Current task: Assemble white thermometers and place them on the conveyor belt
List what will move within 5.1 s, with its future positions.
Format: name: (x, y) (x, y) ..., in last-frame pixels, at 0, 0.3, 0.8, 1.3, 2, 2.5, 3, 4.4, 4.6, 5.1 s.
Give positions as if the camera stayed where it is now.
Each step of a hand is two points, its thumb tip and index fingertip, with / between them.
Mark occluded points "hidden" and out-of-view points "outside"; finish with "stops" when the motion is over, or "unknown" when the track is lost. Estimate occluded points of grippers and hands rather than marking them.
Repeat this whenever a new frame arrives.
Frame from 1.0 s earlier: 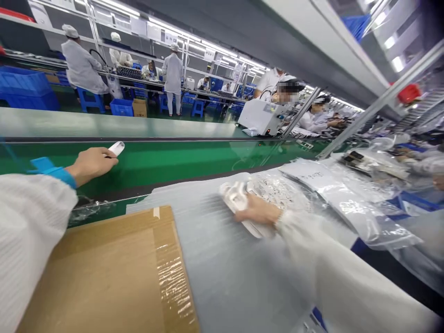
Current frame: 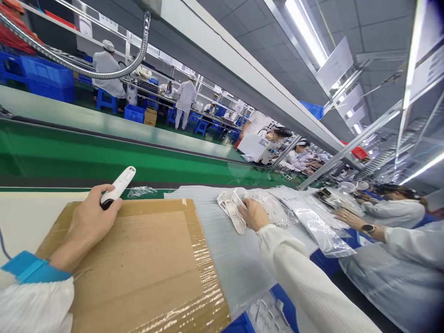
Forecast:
white thermometer body: (118, 187) (119, 189) (145, 227) (155, 195) (129, 190) (131, 192) (131, 194) (136, 187) (150, 190) (153, 188)
white plastic cover: (241, 200) (206, 212) (205, 208) (205, 208) (205, 208) (205, 208) (206, 213) (146, 186) (152, 189) (156, 186)
left hand: (120, 198)/(112, 189) (121, 198)/(111, 190) (141, 215)/(143, 206) (155, 211)/(156, 208) (141, 197)/(140, 196) (150, 207)/(149, 198) (151, 211)/(151, 201) (139, 196)/(143, 193) (148, 203)/(149, 192) (152, 203)/(155, 193)
right hand: (239, 206)/(240, 208) (207, 213)/(210, 213) (152, 201)/(145, 211) (160, 194)/(159, 192) (165, 198)/(164, 205) (157, 186)/(155, 188) (202, 207)/(205, 204) (161, 191)/(155, 187) (158, 194)/(154, 187) (164, 188)/(157, 187)

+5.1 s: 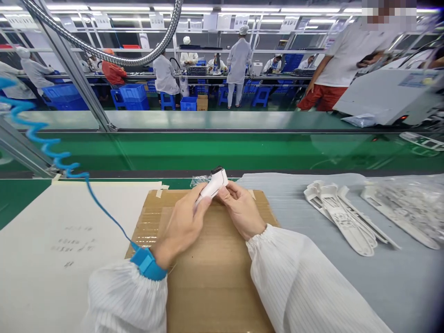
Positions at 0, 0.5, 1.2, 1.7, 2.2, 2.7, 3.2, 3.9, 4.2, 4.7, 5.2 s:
white thermometer body: hidden hidden hidden (168, 166) (146, 149) (103, 147) stops
white plastic cover: (214, 191) (214, 197) (222, 194) (169, 166) (146, 149) (102, 147) stops
left hand: (213, 199)/(214, 185) (219, 205)/(211, 194) (213, 202)/(211, 191) (160, 172)/(160, 164) (148, 156)/(143, 157) (189, 185)/(188, 186) (190, 192)/(192, 187) (181, 190)/(180, 186) stops
right hand: (224, 181)/(216, 179) (231, 175)/(217, 186) (238, 174)/(231, 180) (220, 184)/(218, 184) (219, 192)/(219, 184) (216, 198)/(217, 185) (215, 201)/(217, 186) (214, 199)/(218, 187) (214, 200)/(218, 187) (215, 201)/(217, 187) (216, 204)/(218, 187)

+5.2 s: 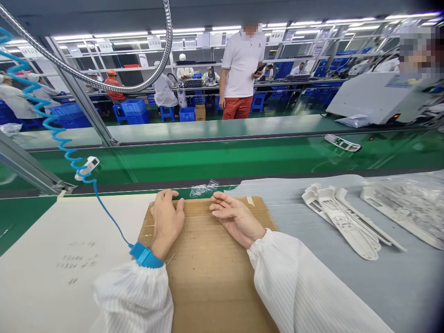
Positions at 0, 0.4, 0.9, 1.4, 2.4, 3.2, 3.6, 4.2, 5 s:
stack of white plastic covers: (346, 220) (346, 220) (346, 220) (346, 220) (346, 220) (346, 220) (346, 220) (346, 220) (342, 211)
right hand: (214, 214)/(215, 196) (214, 213)/(215, 197) (214, 213)/(214, 197) (214, 213)/(215, 197) (213, 213)/(215, 197) (213, 212)/(215, 197) (213, 213)/(215, 198) (214, 213)/(215, 197) (313, 206)/(313, 197)

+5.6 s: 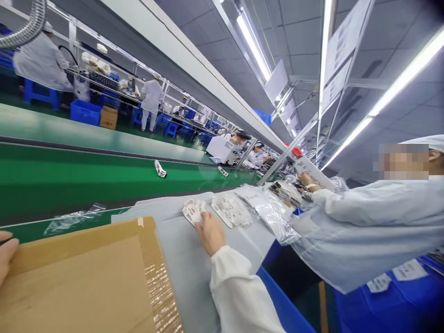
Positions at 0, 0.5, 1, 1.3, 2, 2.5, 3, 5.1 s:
white thermometer body: (160, 169) (160, 169) (137, 168) (123, 169) (72, 230) outside outside outside
white plastic cover: hidden (185, 231) (185, 231) (185, 231) (185, 231) (185, 231) hidden (83, 227)
right hand: (196, 224)/(197, 218) (162, 215)/(160, 206) (144, 177)/(144, 170) (133, 171)/(132, 166) (94, 218)/(95, 212) (67, 232)/(61, 242) (156, 212)/(141, 206) unknown

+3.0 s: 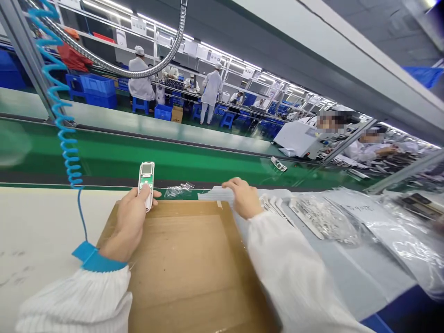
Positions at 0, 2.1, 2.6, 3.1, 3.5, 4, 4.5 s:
white thermometer body: (146, 184) (178, 191) (169, 197) (159, 204) (194, 196) (190, 196) (137, 171)
white plastic cover: hidden (191, 198) (179, 202) (165, 208) (193, 200) (188, 197) (137, 171)
left hand: (151, 183)/(157, 193) (188, 204)/(187, 189) unknown

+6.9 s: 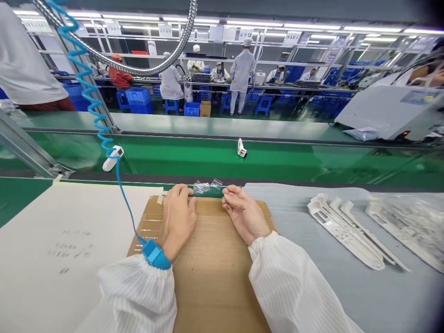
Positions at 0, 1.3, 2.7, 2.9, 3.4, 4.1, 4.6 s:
white thermometer body: (241, 148) (223, 199) (189, 185) (190, 185) (195, 184) (222, 196) (240, 216)
white plastic cover: hidden hidden hidden (343, 235) (213, 210) (224, 201) (241, 221)
left hand: (191, 198)/(194, 194) (220, 208)/(225, 208) (192, 189)/(195, 193) (196, 191)/(196, 190) (188, 180)/(196, 188) (222, 209)/(222, 196) (239, 232)/(224, 217)
right hand: (224, 195)/(229, 190) (234, 191)/(231, 183) (303, 199)/(297, 196) (312, 204)/(320, 205) (221, 192)/(221, 192) (234, 192)/(226, 190) (256, 181)/(245, 200)

